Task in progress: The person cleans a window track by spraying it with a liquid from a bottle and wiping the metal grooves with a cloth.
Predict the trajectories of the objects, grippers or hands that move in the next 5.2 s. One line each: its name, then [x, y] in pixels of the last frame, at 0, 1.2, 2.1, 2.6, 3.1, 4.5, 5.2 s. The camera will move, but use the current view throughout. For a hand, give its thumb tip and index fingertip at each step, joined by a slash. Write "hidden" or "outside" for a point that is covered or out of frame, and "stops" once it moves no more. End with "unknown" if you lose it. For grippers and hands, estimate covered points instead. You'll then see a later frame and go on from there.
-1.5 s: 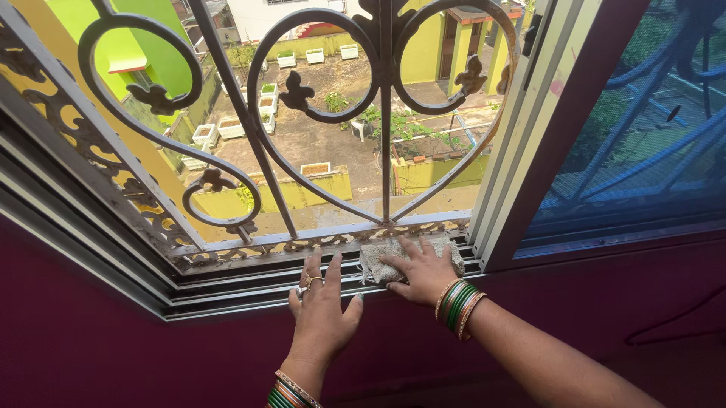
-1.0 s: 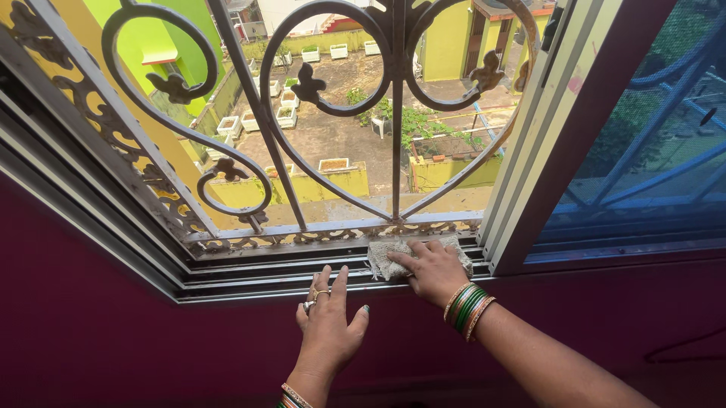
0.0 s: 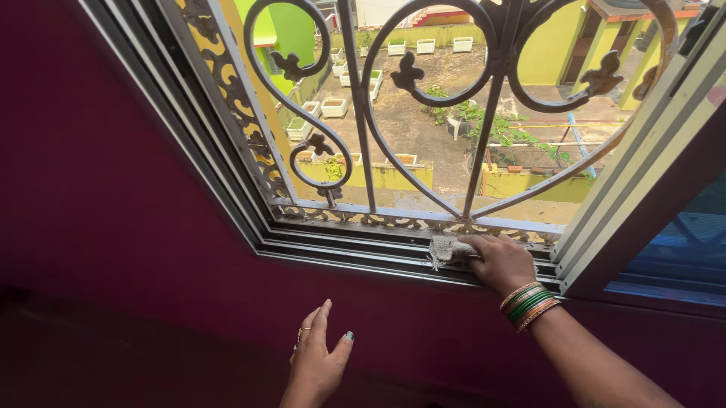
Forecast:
beige woven cloth: [456, 253] outside outside hidden hidden [236, 407] [283, 295]
clear spray bottle with blue nozzle: hidden hidden hidden hidden hidden outside [198, 354]
left hand: [349, 336]/[324, 303] outside outside unknown
right hand: [467, 260]/[461, 236] outside outside unknown

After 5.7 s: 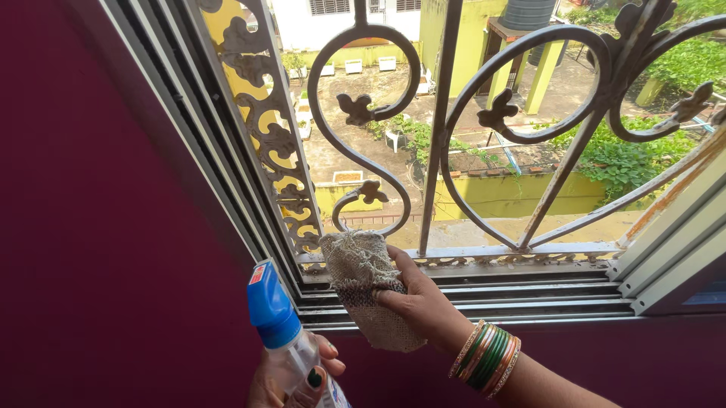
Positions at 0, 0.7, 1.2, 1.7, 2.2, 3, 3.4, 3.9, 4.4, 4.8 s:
beige woven cloth: [366, 290] [343, 283] [348, 271] [359, 282] [329, 279] [312, 288] [315, 287] [305, 286] [310, 290] [308, 296]
clear spray bottle with blue nozzle: [295, 363] [287, 389] [325, 377] [341, 375] [327, 372] [295, 368] [283, 362] [268, 366] [264, 372] [261, 373]
left hand: [283, 354]/[302, 327] [267, 366]/[277, 317] [305, 351]/[295, 337] [311, 355]/[304, 345] [298, 346]/[311, 342] [283, 336]/[309, 340] [275, 335]/[301, 339] [264, 343]/[289, 341] [266, 356]/[286, 343] [267, 356]/[286, 345]
right hand: [379, 297]/[379, 249] [356, 290]/[357, 242] [363, 280]/[363, 245] [373, 293]/[358, 243] [346, 288]/[338, 241] [317, 313]/[313, 287] [324, 309]/[317, 294] [309, 310]/[303, 293] [305, 318]/[303, 290] [306, 309]/[318, 278]

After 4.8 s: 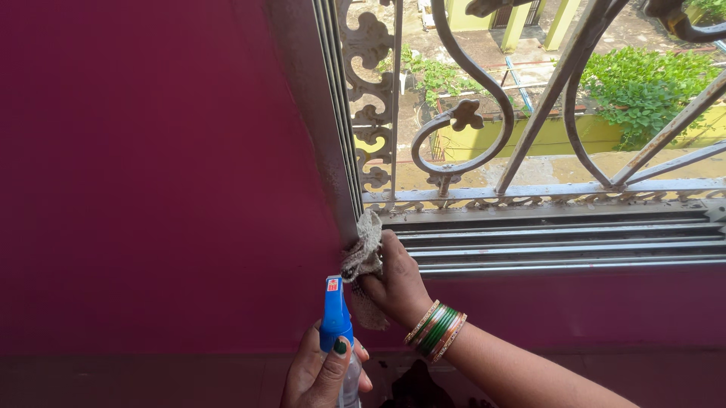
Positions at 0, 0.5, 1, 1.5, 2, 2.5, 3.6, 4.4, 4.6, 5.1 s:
beige woven cloth: [364, 258] [398, 264] [396, 282] [385, 313] [377, 340] [386, 328] [373, 263] [372, 257] [367, 249] [359, 237]
clear spray bottle with blue nozzle: [344, 363] [343, 363] [337, 359] [349, 371] [330, 366] [333, 348] [341, 325] [341, 326] [339, 321] [336, 320]
left hand: [340, 337]/[346, 315] [340, 336]/[344, 318] [338, 336]/[340, 320] [369, 369]/[350, 318] [355, 361]/[332, 322] [330, 327]/[342, 305] [334, 312]/[351, 306] [336, 313]/[347, 297] [335, 315]/[340, 293] [333, 317]/[335, 292]
right hand: [362, 273]/[374, 238] [418, 242]/[394, 236] [406, 292]/[390, 268] [391, 284]/[370, 269] [394, 359]/[379, 316] [380, 363]/[372, 283] [386, 284]/[366, 254] [364, 300]/[349, 284] [366, 295]/[348, 284] [358, 273]/[348, 266]

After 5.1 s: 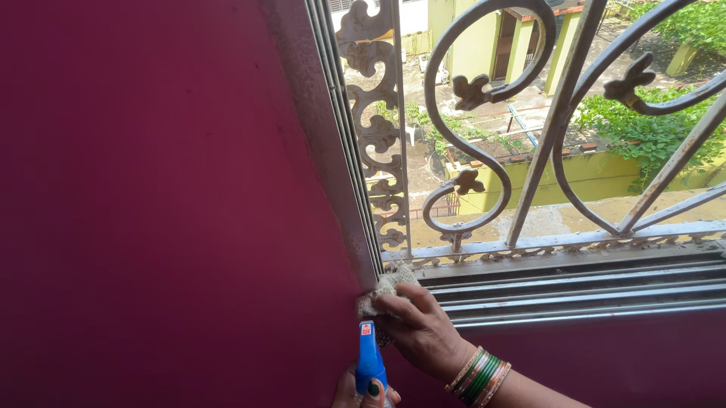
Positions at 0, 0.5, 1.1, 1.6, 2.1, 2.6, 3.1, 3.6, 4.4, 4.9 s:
beige woven cloth: [386, 295] [385, 301] [370, 301] [382, 315] [385, 310] [371, 298] [372, 298] [369, 289] [341, 255] [346, 252]
clear spray bottle with blue nozzle: [372, 381] [372, 390] [374, 398] outside outside [355, 390] [334, 382] [329, 375] [319, 362] [319, 373]
left hand: [370, 379]/[367, 350] [376, 383]/[366, 356] [375, 383]/[364, 362] [377, 402]/[372, 378] [359, 379]/[370, 368] [353, 380]/[352, 357] [334, 370]/[328, 352] unknown
right hand: [389, 331]/[379, 325] [388, 346]/[379, 340] [382, 341]/[374, 336] [394, 351]/[381, 344] [393, 354]/[376, 342] [382, 340]/[368, 330] [377, 342]/[364, 331] [373, 335]/[357, 323] [358, 302]/[353, 292] [364, 298]/[346, 286]

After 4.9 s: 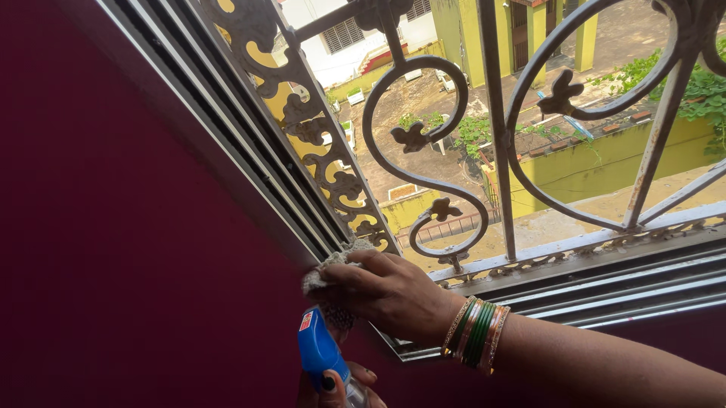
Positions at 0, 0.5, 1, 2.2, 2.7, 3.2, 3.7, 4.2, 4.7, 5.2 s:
beige woven cloth: [332, 272] [356, 285] [347, 272] [296, 212] [265, 185] [248, 128] [178, 74] outside outside outside
clear spray bottle with blue nozzle: [332, 376] [335, 368] [330, 356] hidden hidden [229, 243] [190, 250] [94, 192] [19, 144] [119, 211]
left hand: [325, 364]/[329, 342] [323, 349]/[332, 329] [318, 332]/[326, 305] unknown
right hand: [349, 311]/[333, 301] [358, 328]/[342, 320] [346, 327]/[330, 309] [286, 264]/[254, 257] [262, 244]/[219, 239] [258, 211]/[207, 191] [197, 189]/[150, 142] [109, 102]/[35, 30] [23, 32]/outside [118, 72]/[71, 26]

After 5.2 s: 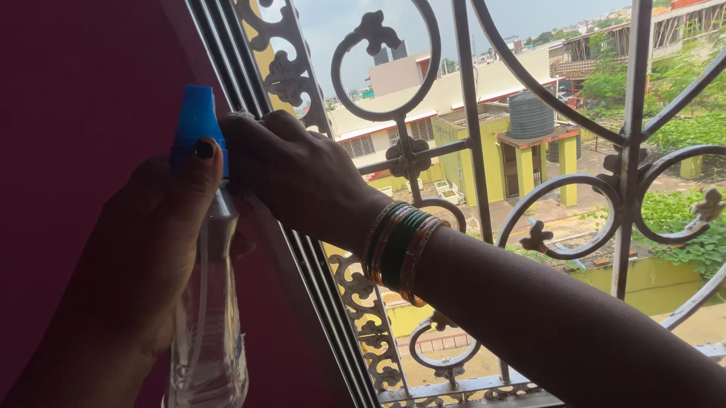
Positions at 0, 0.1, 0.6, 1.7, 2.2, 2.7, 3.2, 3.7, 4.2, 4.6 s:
beige woven cloth: [239, 120] [234, 177] [264, 212] [339, 328] [351, 370] outside outside outside outside outside
clear spray bottle with blue nozzle: [209, 249] [206, 254] [223, 284] outside outside outside outside outside outside outside
left hand: [200, 149]/[228, 179] [196, 154]/[228, 181] [214, 205]/[247, 225] [294, 377]/[320, 358] outside outside outside outside outside outside
right hand: [236, 172]/[224, 148] [236, 161]/[222, 139] [268, 252]/[242, 226] [329, 385]/[314, 363] outside outside outside outside outside outside

